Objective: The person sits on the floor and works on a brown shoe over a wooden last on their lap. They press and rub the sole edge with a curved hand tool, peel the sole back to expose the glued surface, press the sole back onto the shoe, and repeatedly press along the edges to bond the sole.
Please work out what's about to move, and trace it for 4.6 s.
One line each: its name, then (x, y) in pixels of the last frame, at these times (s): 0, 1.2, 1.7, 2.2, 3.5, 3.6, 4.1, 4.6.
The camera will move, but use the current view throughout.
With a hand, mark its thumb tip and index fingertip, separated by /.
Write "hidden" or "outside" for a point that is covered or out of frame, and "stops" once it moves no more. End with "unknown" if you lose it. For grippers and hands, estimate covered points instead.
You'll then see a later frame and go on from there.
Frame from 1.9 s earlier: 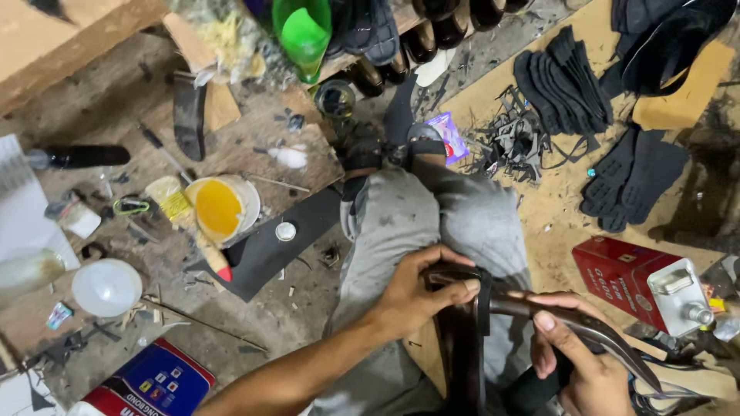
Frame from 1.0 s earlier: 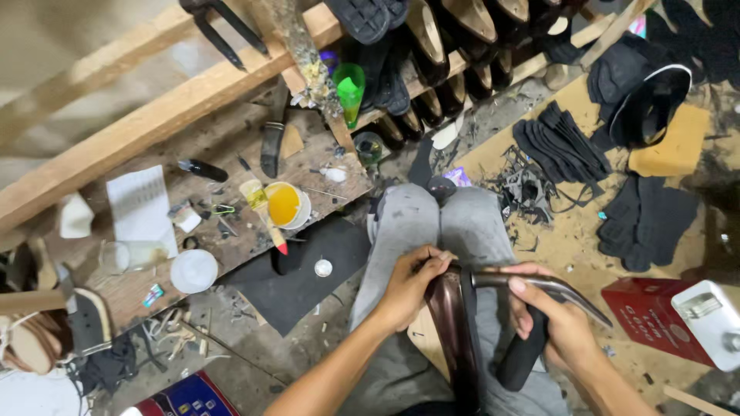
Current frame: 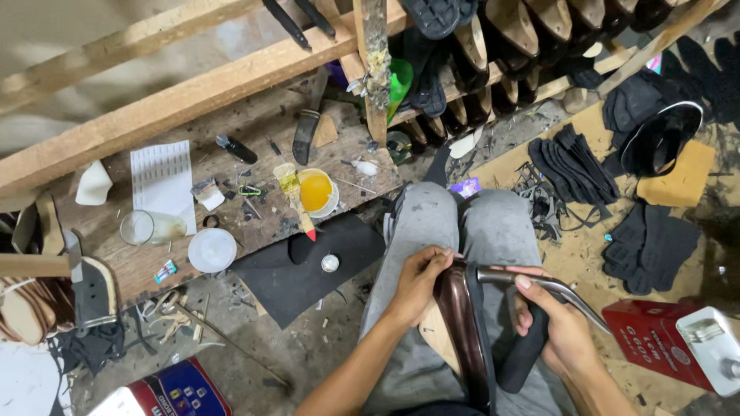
glossy brown shoe with black sole: (461, 329) (518, 237) (506, 199) (542, 199) (523, 177) (523, 176) (512, 231) (437, 255)
curved metal hammer tool with black handle: (541, 291) (590, 285) (558, 352) (513, 381) (513, 381) (513, 381) (513, 381) (503, 362)
left hand: (448, 253)/(454, 264) (518, 209)/(516, 213) (484, 137)/(486, 162) (525, 146)/(522, 138) (518, 190)/(506, 149) (515, 190)/(503, 148) (494, 217)/(494, 176) (428, 234)/(427, 209)
right hand: (521, 282)/(505, 272) (592, 283)/(582, 259) (518, 341)/(510, 319) (551, 199)/(580, 150) (564, 149)/(546, 154) (564, 146)/(547, 150) (547, 135)/(536, 142) (483, 394)/(484, 388)

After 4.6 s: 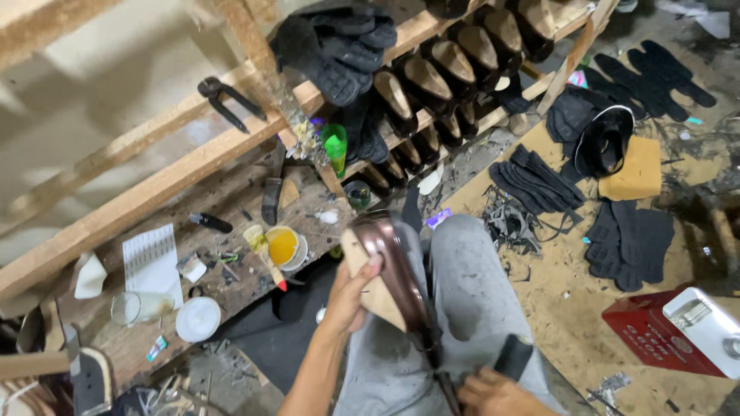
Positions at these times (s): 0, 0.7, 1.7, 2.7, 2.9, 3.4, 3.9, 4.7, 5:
glossy brown shoe with black sole: (393, 283) (440, 338) (438, 333) (441, 312) (437, 311) (432, 319) (446, 321) (454, 321) (455, 318)
curved metal hammer tool with black handle: (491, 381) (539, 317) (525, 283) (575, 350) (540, 360) (543, 354) (560, 388) (544, 343) (528, 341)
left hand: (377, 264)/(379, 244) (442, 287)/(454, 277) (435, 264)/(449, 273) (453, 332)/(449, 326) (446, 330)/(441, 326) (426, 345)/(419, 328) (442, 355)/(451, 336) (466, 367)/(457, 359) (464, 363)/(456, 351)
right hand: outside/(480, 414) (523, 311)/(507, 294) (491, 286)/(478, 278) (540, 359)/(523, 338) (532, 361)/(504, 341) (519, 358)/(499, 343) (541, 380)/(516, 376) (494, 347)/(495, 341) (499, 333)/(493, 325)

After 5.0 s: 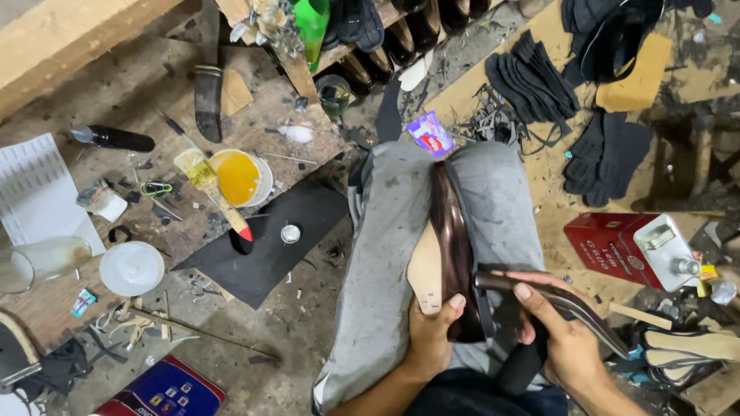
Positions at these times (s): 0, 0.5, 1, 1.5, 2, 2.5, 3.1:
glossy brown shoe with black sole: (451, 252) (457, 256) (462, 252) (465, 252) (449, 246) (448, 252) (439, 171)
curved metal hammer tool with black handle: (549, 300) (553, 276) (557, 252) (561, 216) (565, 173) (563, 189) outside
left hand: (458, 299)/(448, 286) (463, 299)/(454, 289) (469, 297)/(458, 280) (471, 296)/(462, 280) (453, 280)/(448, 266) (446, 286)/(446, 268) (351, 148)/(362, 159)
right hand: (516, 289)/(505, 275) (517, 261)/(510, 246) (513, 243)/(513, 224) (503, 210)/(500, 190) (486, 196)/(483, 179) (522, 182)/(522, 181) (678, 264)/(703, 220)

